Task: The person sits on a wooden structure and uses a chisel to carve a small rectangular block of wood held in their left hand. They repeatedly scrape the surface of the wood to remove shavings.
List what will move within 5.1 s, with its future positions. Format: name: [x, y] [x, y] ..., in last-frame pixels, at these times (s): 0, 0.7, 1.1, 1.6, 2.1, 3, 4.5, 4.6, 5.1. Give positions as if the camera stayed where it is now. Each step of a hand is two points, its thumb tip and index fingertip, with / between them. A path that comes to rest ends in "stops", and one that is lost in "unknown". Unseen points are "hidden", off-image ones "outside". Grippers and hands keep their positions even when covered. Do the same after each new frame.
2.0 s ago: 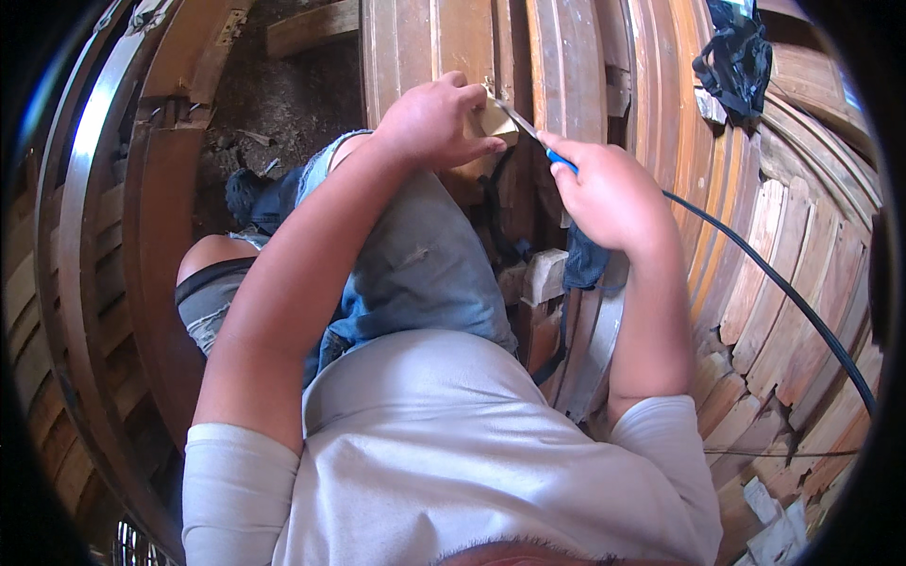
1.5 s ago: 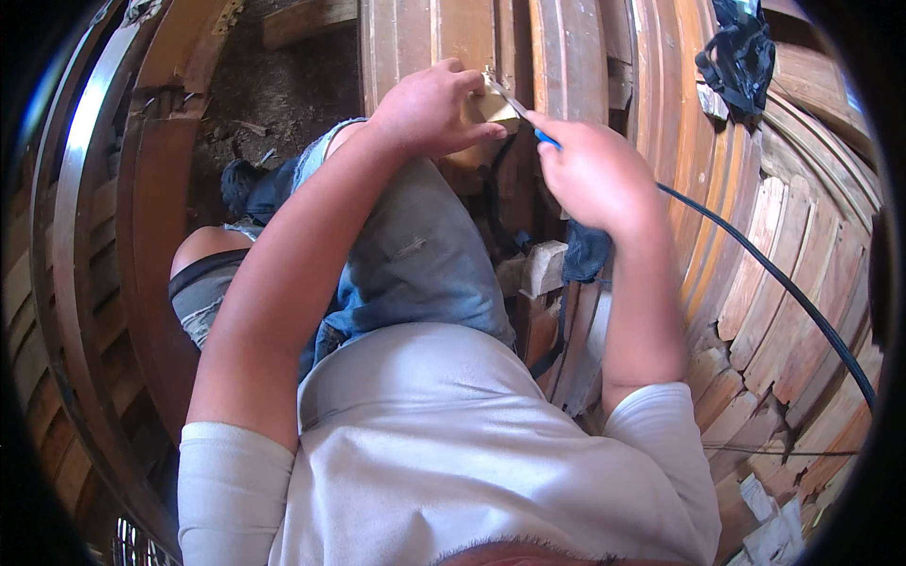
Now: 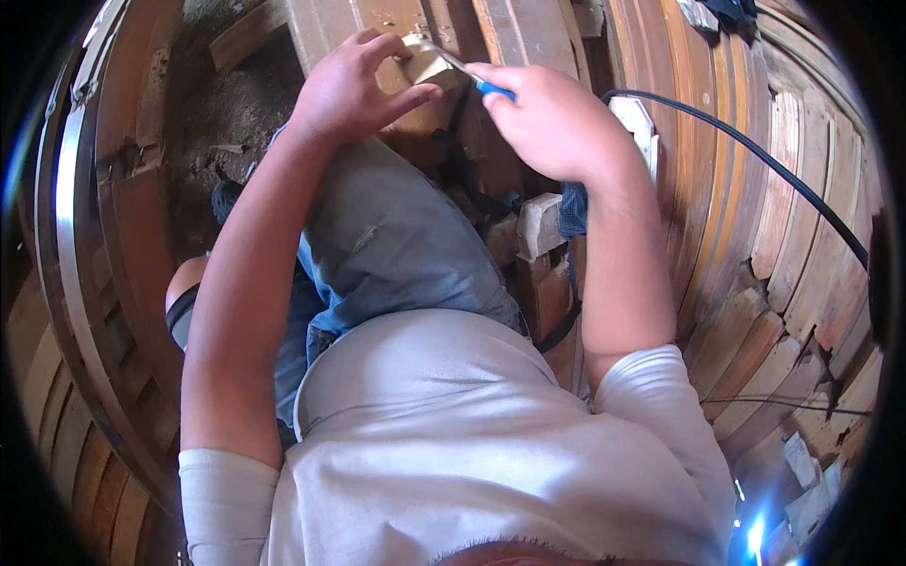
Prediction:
chisel with blue handle: [474, 79] [486, 84] [497, 91] [498, 105] [483, 98] [465, 89] [464, 82] [473, 91] [458, 83]
right hand: [497, 95]/[478, 72] [509, 97]/[488, 71] [518, 108]/[496, 86] [518, 118]/[502, 95] [502, 114]/[484, 90] [487, 107]/[472, 81] [485, 96]/[469, 72] [487, 101]/[471, 78] [471, 99]/[462, 75]

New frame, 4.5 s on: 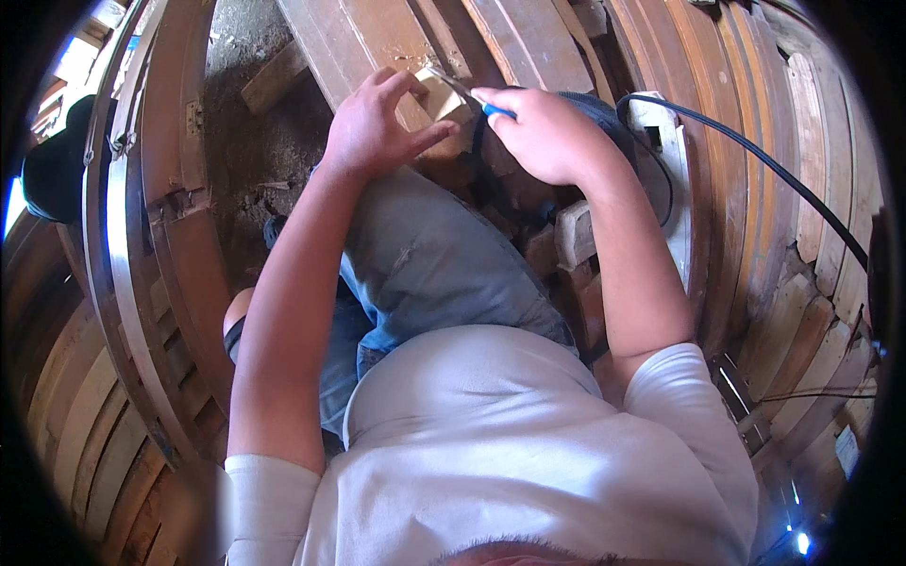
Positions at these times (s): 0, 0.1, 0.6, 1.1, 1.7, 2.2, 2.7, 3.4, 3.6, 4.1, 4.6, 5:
small rectangular wooden block: [440, 98] [440, 96] [438, 96] [410, 95] [437, 98] [438, 107] [421, 102] [422, 100] [421, 100] [423, 95] stops
chisel with blue handle: [480, 103] [490, 111] [476, 105] [478, 131] [508, 128] [508, 140] [470, 139] [460, 131] [468, 142] [453, 117] stops
left hand: [454, 126]/[417, 91] [454, 129]/[418, 93] [446, 126]/[415, 91] [416, 122]/[388, 95] [453, 121]/[418, 84] [449, 131]/[419, 88] [424, 130]/[409, 89] [422, 132]/[414, 88] [423, 129]/[415, 87] [425, 128]/[413, 86] [427, 125]/[421, 87] [430, 123]/[421, 84]
right hand: [501, 114]/[485, 93] [504, 119]/[487, 98] [491, 119]/[480, 96] [495, 152]/[478, 121] [528, 142]/[506, 119] [528, 162]/[507, 131] [483, 174]/[473, 135] [469, 158]/[459, 119] [479, 167]/[466, 128] [462, 143]/[450, 106] [470, 140]/[456, 107] [469, 137]/[453, 104]

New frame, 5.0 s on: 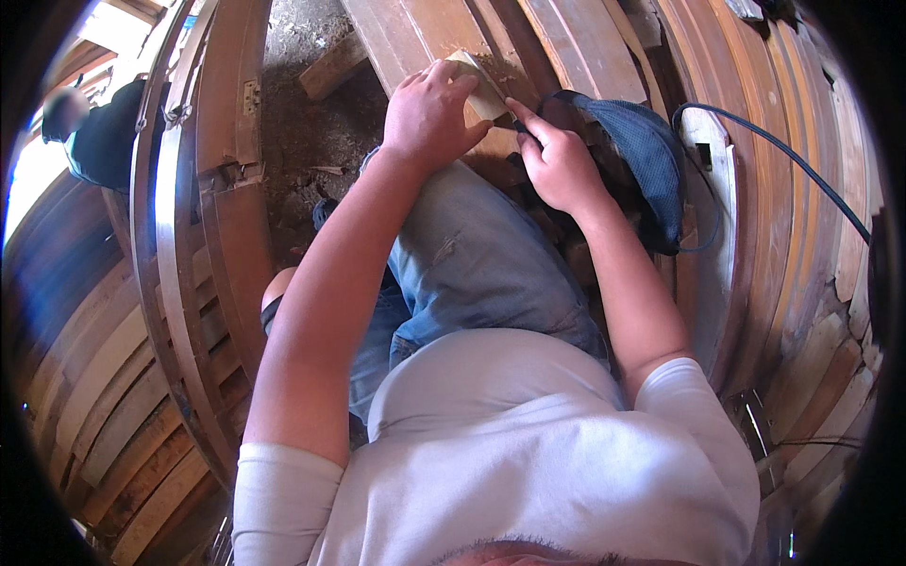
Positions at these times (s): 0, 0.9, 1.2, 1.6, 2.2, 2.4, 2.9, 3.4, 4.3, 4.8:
small rectangular wooden block: [480, 88] [483, 80] [471, 81] [464, 92] [443, 90] [464, 90] [469, 76] [472, 82] stops
chisel with blue handle: [511, 112] [558, 121] [537, 103] [526, 116] [523, 144] [534, 142] [536, 128] [551, 143] [535, 149] [532, 150]
left hand: [484, 120]/[476, 82] [498, 106]/[451, 66] [473, 96]/[426, 59] [451, 101]/[420, 80] [466, 118]/[451, 88] [481, 124]/[464, 92] [482, 105]/[439, 55] [490, 113]/[443, 57] [473, 94]/[445, 55] [478, 95]/[446, 53]
right hand: [521, 137]/[508, 103] [563, 141]/[554, 105] [542, 125]/[534, 94] [535, 148]/[525, 114] [533, 171]/[523, 139] [549, 168]/[535, 132] [551, 159]/[540, 124] [570, 175]/[555, 138] [545, 191]/[533, 146] [544, 191]/[528, 146]

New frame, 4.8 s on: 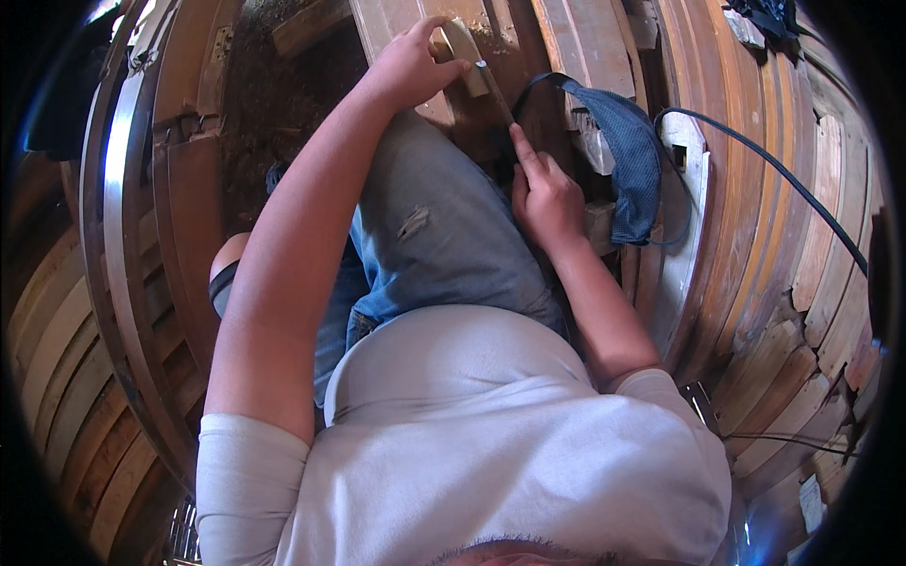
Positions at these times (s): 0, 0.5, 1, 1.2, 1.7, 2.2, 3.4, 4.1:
small rectangular wooden block: [466, 55] [465, 55] [464, 47] [466, 45] [474, 45] [472, 49] [486, 72] [493, 75]
chisel with blue handle: [514, 129] [511, 120] [510, 114] [511, 113] [521, 110] [520, 119] [554, 111] [526, 79]
left hand: [466, 66]/[440, 20] [467, 67]/[438, 18] [466, 58]/[437, 11] [467, 58]/[437, 12] [475, 57]/[444, 11] [477, 61]/[444, 10] [508, 102]/[484, 80] [505, 93]/[484, 79]
right hand: [519, 171]/[511, 124] [512, 161]/[506, 116] [510, 154]/[505, 109] [511, 150]/[508, 105] [521, 148]/[516, 105] [523, 149]/[519, 106] [579, 135]/[559, 104] [544, 94]/[533, 80]

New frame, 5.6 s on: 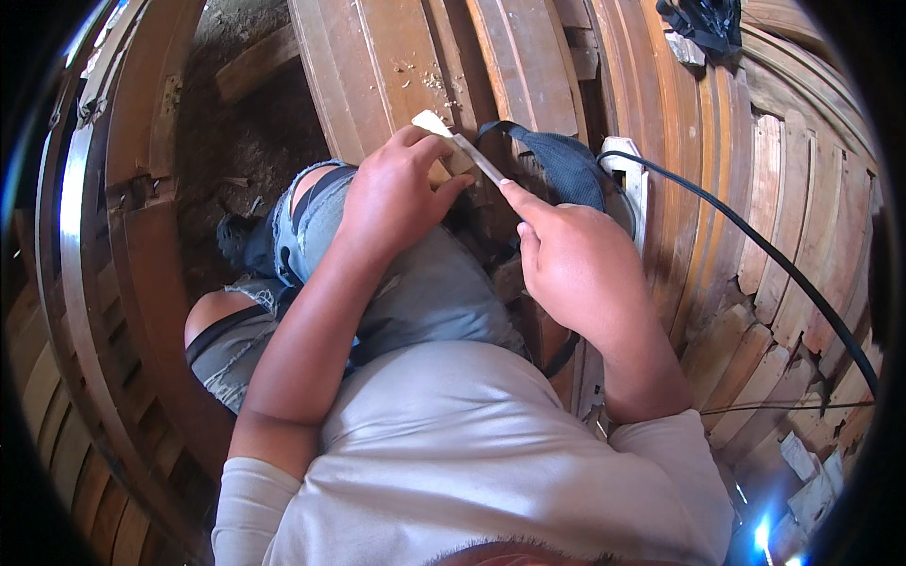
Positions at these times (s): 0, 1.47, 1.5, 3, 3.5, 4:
chisel with blue handle: [510, 191] [501, 184] [506, 187] [504, 178] stops
right hand: [526, 228]/[510, 187] [524, 223]/[508, 188] [526, 225]/[509, 190] [524, 205]/[508, 176] [520, 196]/[503, 166] [521, 197]/[504, 168]

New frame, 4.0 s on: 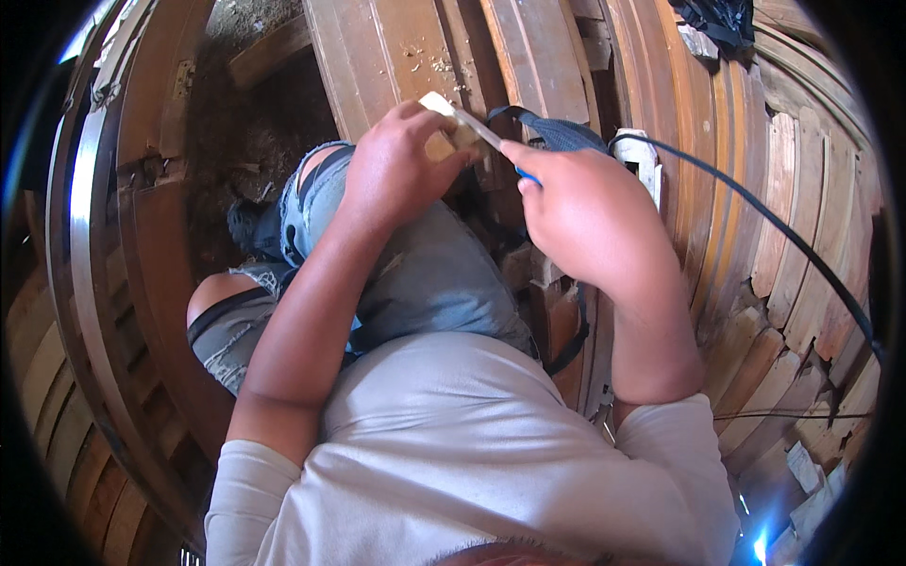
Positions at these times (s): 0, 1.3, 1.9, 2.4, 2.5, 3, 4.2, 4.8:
chisel with blue handle: [510, 156] [505, 146] [497, 137] [567, 135] [569, 142] [563, 146] [509, 186] [511, 175]
left hand: [464, 151]/[442, 125] [461, 147]/[437, 122] [463, 144]/[438, 117] [459, 132]/[436, 111] [455, 127]/[432, 105] [440, 100]/[427, 81] [469, 168]/[427, 92] [453, 147]/[419, 68]
right hand: [527, 177]/[511, 149] [531, 172]/[514, 150] [524, 159]/[509, 138] [601, 144]/[557, 124] [607, 149]/[557, 129] [609, 161]/[544, 139] [521, 220]/[513, 179] [518, 208]/[512, 173]

